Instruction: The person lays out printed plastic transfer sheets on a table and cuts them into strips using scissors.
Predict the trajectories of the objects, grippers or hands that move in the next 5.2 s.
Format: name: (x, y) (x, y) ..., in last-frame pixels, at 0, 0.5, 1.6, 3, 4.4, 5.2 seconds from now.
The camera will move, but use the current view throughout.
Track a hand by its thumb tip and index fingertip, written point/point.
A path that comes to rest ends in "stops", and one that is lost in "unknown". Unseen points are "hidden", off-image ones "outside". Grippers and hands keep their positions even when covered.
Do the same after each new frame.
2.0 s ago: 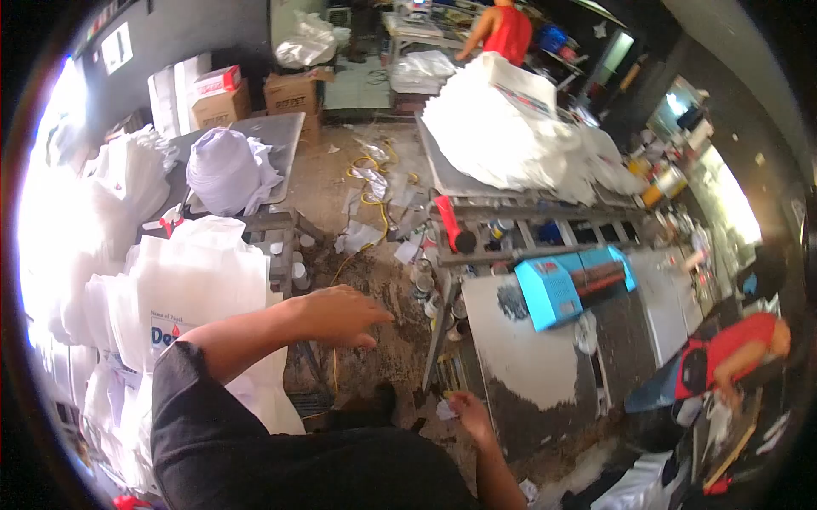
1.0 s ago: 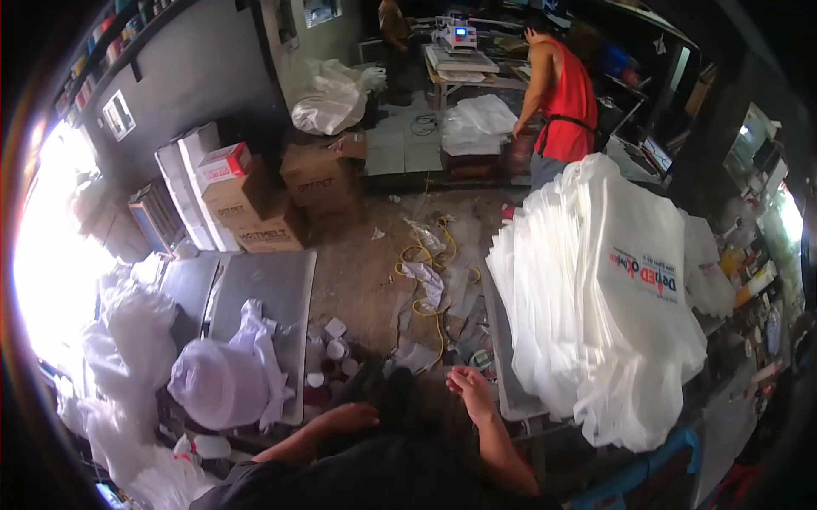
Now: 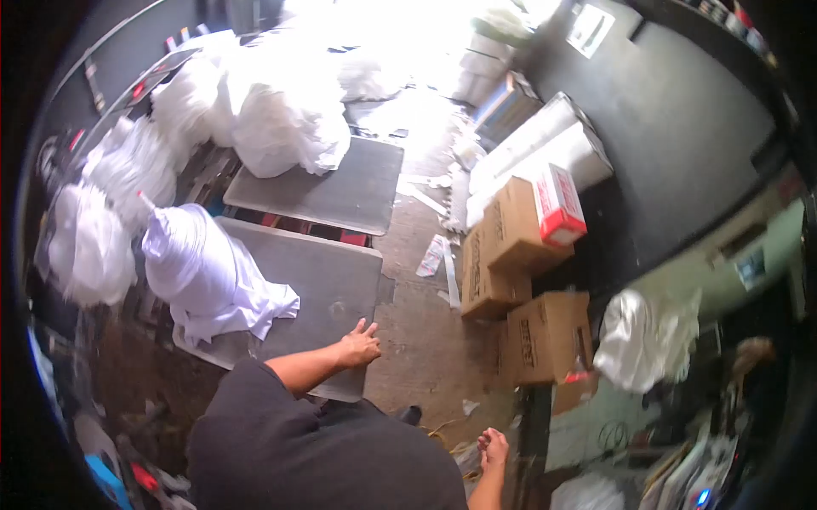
large printed transfer sheet: hidden hidden (384, 59) (384, 59) (384, 57) (385, 23)
left hand: (371, 355)/(374, 351) (430, 327)/(422, 319) (457, 84)/(450, 84) (413, 33)/(411, 36) (419, 63)/(424, 67) outside
right hand: (493, 427)/(493, 426) (501, 286)/(501, 286) (482, 102)/(482, 106) (404, 20)/(404, 21) (418, 25)/(417, 27) outside

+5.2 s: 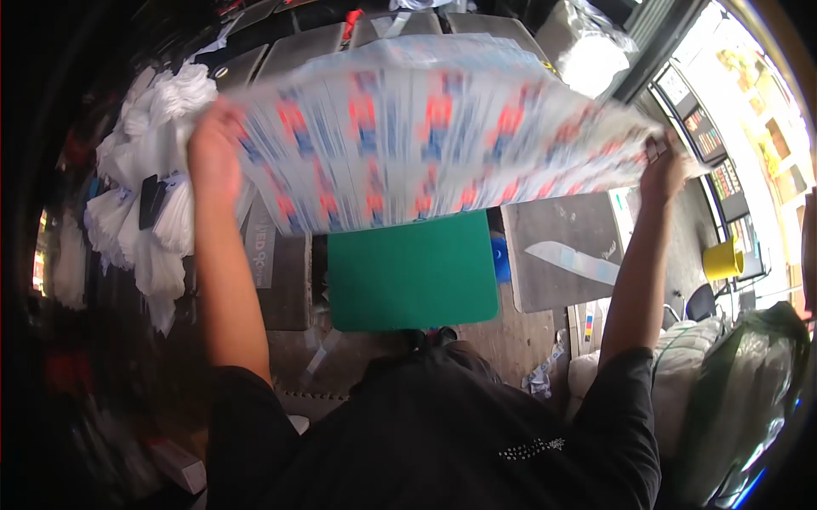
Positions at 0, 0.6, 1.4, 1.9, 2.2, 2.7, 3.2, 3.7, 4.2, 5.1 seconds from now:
large printed transfer sheet: (428, 147) (474, 259) (451, 151) (436, 213) (439, 213) (435, 213) (433, 216) (447, 208) (446, 201) (438, 204)
left hand: (215, 115)/(230, 113) (335, 333)/(337, 341) (174, 137)/(192, 115) (294, 265)/(298, 270) (298, 267)/(302, 272) (306, 260)/(309, 267) (299, 272)/(303, 279) (293, 275)/(298, 278) (277, 271)/(282, 266) (339, 294)/(345, 299)
right hand: (656, 143)/(661, 132) (578, 325)/(574, 327) (708, 201)/(704, 184) (541, 259)/(542, 268) (518, 277)/(522, 285) (494, 325)/(497, 330) (488, 318)/(495, 316) (520, 302)/(516, 305) (533, 266)/(526, 267) (569, 257)/(569, 257)

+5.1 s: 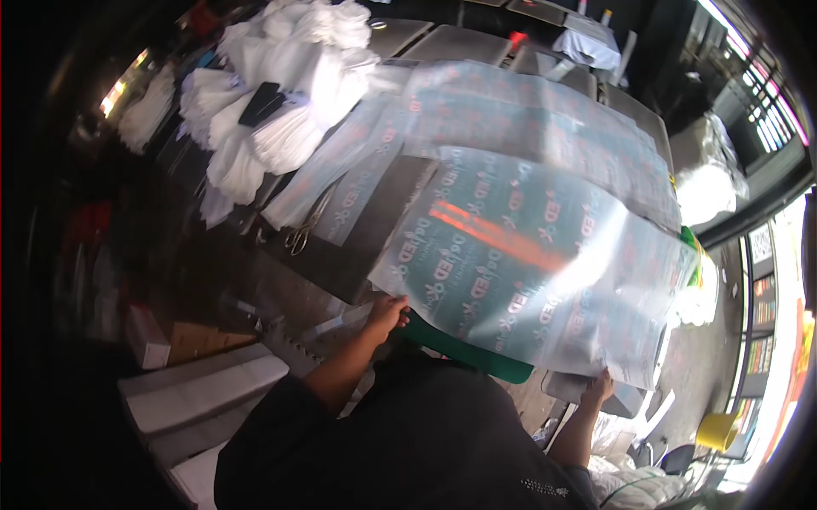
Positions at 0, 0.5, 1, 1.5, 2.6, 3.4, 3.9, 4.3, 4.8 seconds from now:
large printed transfer sheet: (530, 261) (522, 262) (520, 267) (520, 267) (523, 288) (512, 274) (509, 270) stops
metal scissors: (304, 231) (312, 215) (323, 254) (412, 296) (417, 386) (394, 349) (402, 326) (406, 313) (409, 301)
left hand: (403, 293)/(405, 299) (311, 225)/(300, 217) (324, 246)/(326, 244) (415, 284)/(421, 297) (389, 293)/(393, 298) (400, 304)/(397, 309) (397, 305)/(397, 310) stops
right hand: (607, 365)/(607, 364) (597, 347)/(605, 353) (487, 308)/(490, 306) (404, 328)/(404, 319) (408, 406)/(407, 406) (382, 352)/(382, 363) (388, 330)/(389, 343) (393, 316)/(394, 331) (397, 303)/(397, 317)

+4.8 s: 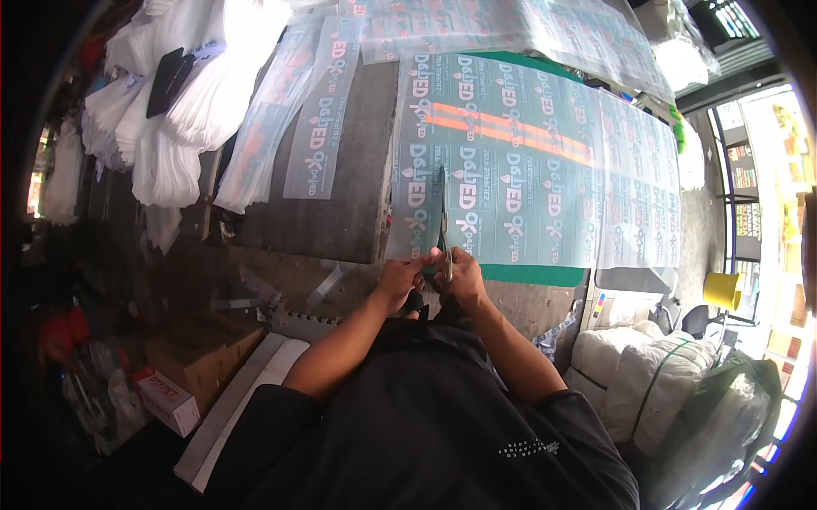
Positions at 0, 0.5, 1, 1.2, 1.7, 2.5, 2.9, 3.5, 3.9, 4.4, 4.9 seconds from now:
large printed transfer sheet: (536, 166) (537, 167) (537, 168) (540, 172) (542, 179) (543, 172) (543, 172) (543, 173) (544, 174) (543, 174) (568, 176)
metal scissors: (444, 236) (445, 221) (447, 201) (449, 194) (453, 186) (460, 166) (459, 160) (457, 141) (457, 129) (455, 117) (455, 104)
left hand: (427, 252)/(428, 257) (430, 260)/(429, 263) (431, 267)/(430, 271) (431, 275)/(429, 276) (446, 289)/(443, 301) (439, 274)/(439, 285) (443, 273)/(439, 276) (445, 278)/(440, 282) (445, 279)/(442, 286) (444, 277)/(440, 280) (442, 278)/(439, 279)
right hand: (435, 245)/(436, 259) (435, 230)/(437, 244) (435, 210)/(443, 228) (437, 201)/(443, 221) (439, 192)/(448, 212) (452, 168)/(454, 191) (449, 166)/(454, 186) (447, 140)/(450, 162) (447, 127)/(450, 150) (444, 115)/(449, 137) (443, 102)/(447, 121)

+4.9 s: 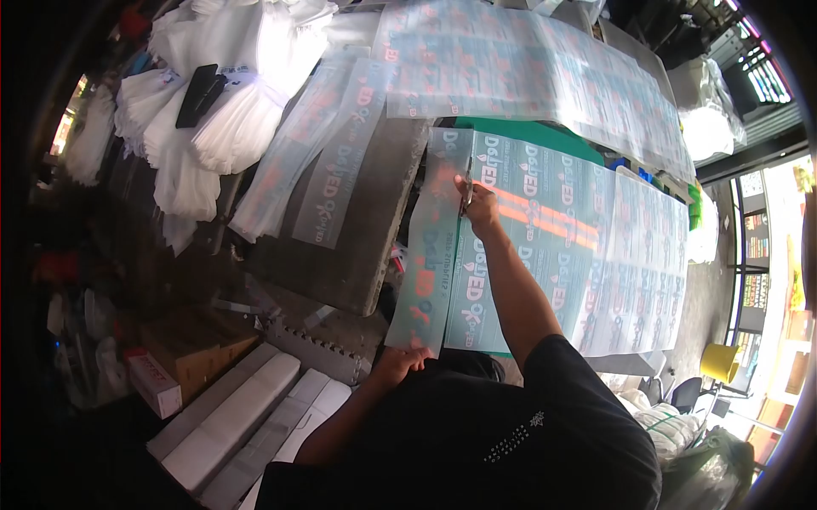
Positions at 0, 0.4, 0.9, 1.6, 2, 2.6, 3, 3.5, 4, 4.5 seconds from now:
metal scissors: (468, 178) (498, 216) (573, 278) (537, 331) (510, 346) (525, 358) (504, 388) (483, 369) (481, 354) (486, 326)
printed transfer strip: (431, 242) (421, 223) (360, 115) (328, 144) stops
left hand: (426, 347)/(423, 347) (372, 297)/(372, 296) (268, 87)/(275, 80) (297, 224)/(300, 219) (342, 263)/(349, 277) (464, 317)/(462, 321) (474, 316)/(470, 321) stops
right hand: (456, 175)/(458, 193) (489, 219)/(487, 234) (564, 279)/(556, 291) (524, 335)/(517, 344) (497, 352)/(497, 359) (514, 383)/(518, 382) (516, 411)/(508, 412) (474, 384)/(466, 387) (471, 360)/(467, 369) (473, 339)/(474, 347)

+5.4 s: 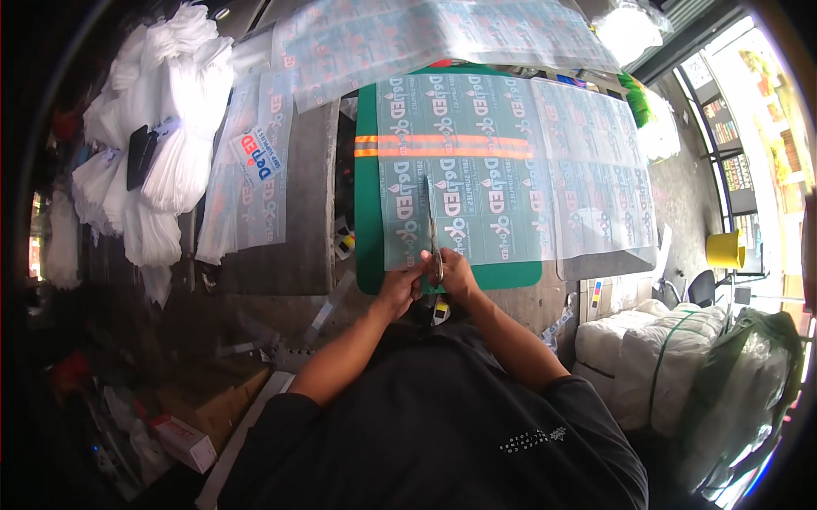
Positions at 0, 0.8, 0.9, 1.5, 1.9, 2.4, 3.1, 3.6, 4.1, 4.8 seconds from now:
large printed transfer sheet: (517, 168) (523, 169) (520, 169) (508, 164) (507, 169) (504, 166) (499, 166) (500, 165) (511, 157) (511, 157)
metal scissors: (433, 238) (433, 234) (434, 233) (430, 220) (426, 206) (422, 188) (416, 169) (412, 158) (411, 142) (417, 137)
printed transfer strip: hidden hidden hidden hidden hidden hidden hidden hidden (393, 202) (364, 189)
left hand: (423, 258)/(424, 261) (420, 272)/(420, 277) (420, 276)/(420, 282) (420, 281)/(423, 291) (422, 291)/(427, 304) (423, 291)/(426, 304) (425, 296)/(427, 306) (423, 298)/(426, 310) (425, 305)/(423, 313) (368, 293)/(366, 296)
right hand: (425, 247)/(430, 263) (425, 241)/(431, 256) (424, 245)/(432, 259) (420, 227)/(428, 245) (417, 213)/(427, 231) (414, 192)/(423, 213) (407, 174)/(416, 193) (404, 162)/(413, 183) (401, 142)/(409, 163) (408, 136)/(412, 156)

